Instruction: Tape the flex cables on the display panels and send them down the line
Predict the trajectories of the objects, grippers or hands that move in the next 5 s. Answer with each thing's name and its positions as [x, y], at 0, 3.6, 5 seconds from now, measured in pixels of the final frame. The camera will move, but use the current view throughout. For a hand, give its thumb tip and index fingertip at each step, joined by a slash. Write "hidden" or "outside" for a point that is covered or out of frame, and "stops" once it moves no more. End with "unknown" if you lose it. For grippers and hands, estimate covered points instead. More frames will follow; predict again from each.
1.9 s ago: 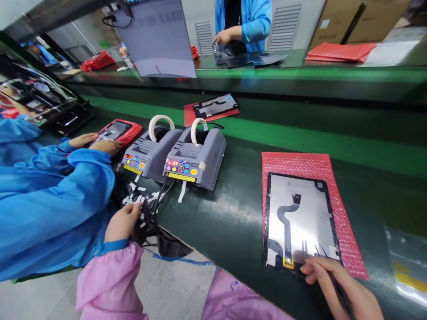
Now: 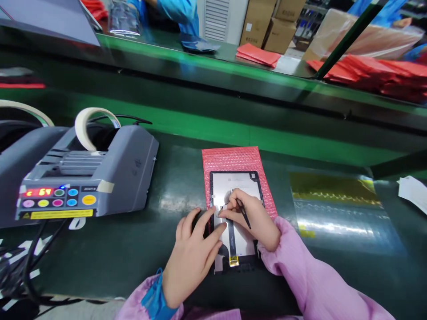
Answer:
black tweezers: [244, 213] [359, 245] [326, 263]
right hand: [219, 212]/[234, 211] [345, 225]/[328, 228] [310, 248]/[310, 260]

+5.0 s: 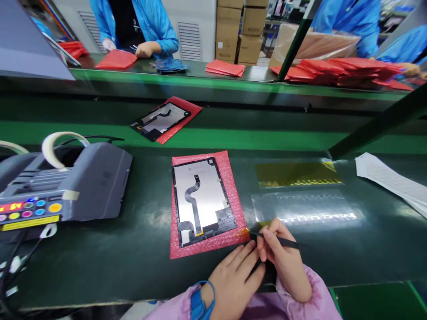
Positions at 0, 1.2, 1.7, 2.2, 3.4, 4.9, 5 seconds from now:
black tweezers: [279, 240] [230, 241] [230, 242] [231, 241] [247, 256] [220, 238] [220, 243]
white tape strip: hidden hidden hidden hidden [45, 241] [165, 243] [170, 241]
small yellow tape piece: [246, 232] [200, 234] stops
left hand: [253, 276]/[263, 266] [190, 248]/[198, 239] [191, 247]/[198, 237] [191, 247]/[200, 236] [34, 242]/[50, 242] [181, 256]/[185, 257] [185, 253]/[191, 251]
right hand: [263, 229]/[269, 241] [206, 230]/[215, 240] [207, 231]/[215, 241] [208, 230]/[216, 240] [226, 232]/[222, 240] [186, 250]/[210, 239] [186, 248]/[211, 244]

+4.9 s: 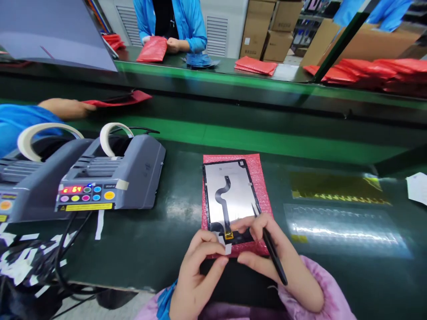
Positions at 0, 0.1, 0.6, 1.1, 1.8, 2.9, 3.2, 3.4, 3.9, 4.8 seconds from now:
black tweezers: [270, 247] [270, 252] [234, 197] [234, 193] [271, 177] [306, 145] [313, 139] [290, 169] [343, 229] [349, 254]
display panel on red bubble bag: [231, 199] [231, 199] [231, 199] [231, 199] [233, 203] [220, 109] stops
display panel on red bubble bag: hidden hidden hidden hidden [353, 136] [343, 131] [342, 130] [292, 140] [241, 195] [241, 197]
white tape strip: [225, 246] [229, 244] [215, 204] [212, 199] [216, 106] [216, 106] [216, 106] [216, 106] hidden hidden
left hand: [224, 257]/[228, 259] [226, 254]/[233, 253] [197, 224]/[207, 218] [210, 220]/[219, 210] [219, 234]/[217, 209] unknown
right hand: [235, 253]/[256, 245] [232, 251]/[257, 250] [214, 204]/[229, 198] [216, 196]/[227, 193] [257, 173]/[270, 173] unknown

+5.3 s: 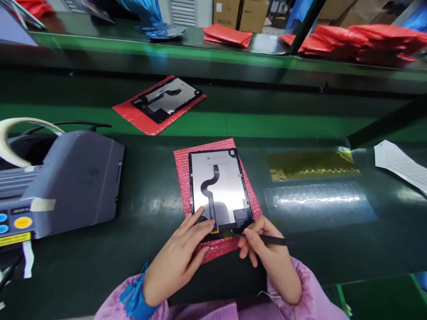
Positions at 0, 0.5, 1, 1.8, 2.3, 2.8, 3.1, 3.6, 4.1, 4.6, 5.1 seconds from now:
black tweezers: [266, 238] [248, 240] [250, 240] [267, 246] [268, 252] [235, 219] [230, 208] [223, 192] [222, 190] [237, 164] [248, 168]
display panel on red bubble bag: [219, 191] [219, 191] [219, 191] [219, 191] [219, 191] [219, 191] [219, 191] [219, 191] [219, 191] [219, 191] [207, 176]
white tape strip: [28, 259] [28, 259] [28, 259] [28, 259] [35, 259] [207, 231] [208, 212] [204, 200] [204, 198] [205, 193] [205, 193]
small yellow tape piece: [227, 234] [217, 231] stops
left hand: [203, 244]/[215, 225] [203, 242]/[214, 221] [205, 243]/[218, 223] [209, 257]/[216, 230] [36, 274]/[48, 276] [200, 253]/[206, 246] [195, 243]/[204, 227] [190, 226]/[206, 218] [202, 227]/[210, 213] [205, 232]/[208, 212] [198, 221]/[197, 198]
right hand: [246, 231]/[253, 240] [226, 226]/[234, 239] [225, 229]/[233, 240] [247, 232]/[250, 240] [249, 236]/[245, 234] [200, 234]/[222, 220] [199, 211]/[226, 206] [199, 194]/[217, 192] [201, 191]/[216, 190] [224, 161]/[238, 161] [228, 165]/[244, 162]

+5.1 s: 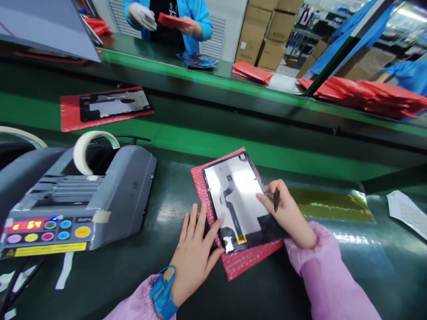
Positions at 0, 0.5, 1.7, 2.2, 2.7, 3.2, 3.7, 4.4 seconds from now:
black tweezers: [276, 199] [292, 149] [338, 278] [340, 279] [337, 278] [381, 290] outside outside
display panel on red bubble bag: [240, 203] [251, 130] stops
clear plastic backing sheet: [357, 253] [357, 253] [357, 253] [357, 253] [357, 253] [374, 252] outside hidden
small yellow tape piece: hidden hidden [297, 254] [297, 254] [298, 254] [332, 246] hidden hidden
left hand: [218, 244]/[221, 220] [210, 239]/[218, 223] [287, 271]/[287, 256] [280, 268]/[291, 258] [282, 269]/[294, 260] [282, 268]/[293, 260] [311, 295]/[340, 301] [317, 291]/[338, 290]
right hand: [256, 193]/[271, 192] [282, 143]/[292, 146] [309, 260]/[313, 270] [317, 261]/[314, 269] [311, 258]/[313, 270] [356, 268]/[345, 268] outside outside

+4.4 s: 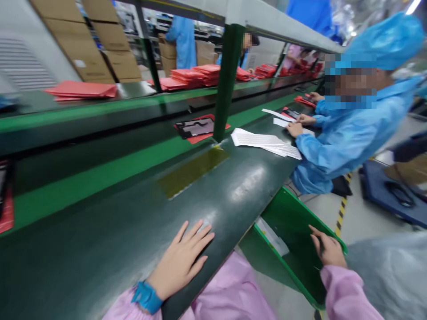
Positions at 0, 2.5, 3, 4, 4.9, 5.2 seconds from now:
black tweezers: [321, 244] [149, 186] [144, 220] [150, 247] stops
display panel on red bubble bag: [198, 128] [130, 175] [84, 248] [105, 230] stops
white tape strip: hidden outside [55, 301] hidden hidden hidden
left hand: [202, 252]/[213, 236] outside outside/[47, 310] [99, 291]/[115, 264] [95, 289]/[106, 265] [94, 289]/[104, 265]
right hand: [311, 235]/[309, 232] [144, 189]/[144, 194] [132, 222]/[146, 229] [140, 248]/[144, 252] [136, 253]/[141, 258] [137, 254]/[142, 258]

